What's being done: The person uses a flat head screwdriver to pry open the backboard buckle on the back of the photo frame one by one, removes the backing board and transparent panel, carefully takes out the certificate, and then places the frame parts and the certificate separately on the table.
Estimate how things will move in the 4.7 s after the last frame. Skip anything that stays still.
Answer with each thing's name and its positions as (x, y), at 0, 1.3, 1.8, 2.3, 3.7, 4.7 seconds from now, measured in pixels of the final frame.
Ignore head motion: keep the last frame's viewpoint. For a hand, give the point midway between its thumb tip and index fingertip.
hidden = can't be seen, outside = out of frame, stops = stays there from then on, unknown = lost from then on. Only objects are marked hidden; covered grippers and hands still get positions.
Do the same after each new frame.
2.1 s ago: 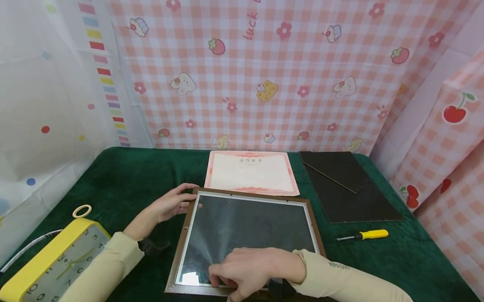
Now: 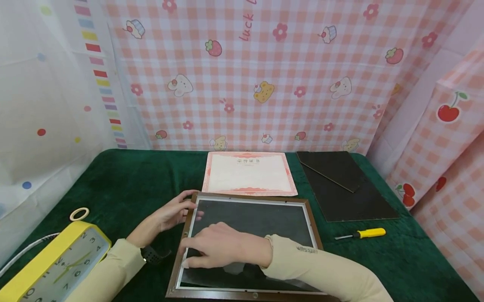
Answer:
transparent panel: (253, 240) (349, 216) (363, 218) (361, 206) (279, 174) (186, 174)
left hand: (198, 196) (199, 199) (198, 202) (197, 201) (188, 267) (188, 267)
right hand: (185, 254) (355, 167) (420, 156) (434, 156) (317, 161) (230, 163)

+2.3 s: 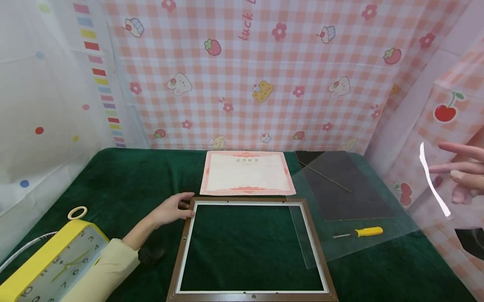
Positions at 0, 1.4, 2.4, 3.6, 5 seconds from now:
transparent panel: (359, 206) (278, 173) (185, 174) (152, 176) (148, 176)
left hand: (196, 200) (186, 265) stops
right hand: (430, 155) (315, 161) (229, 162) (193, 172) unknown

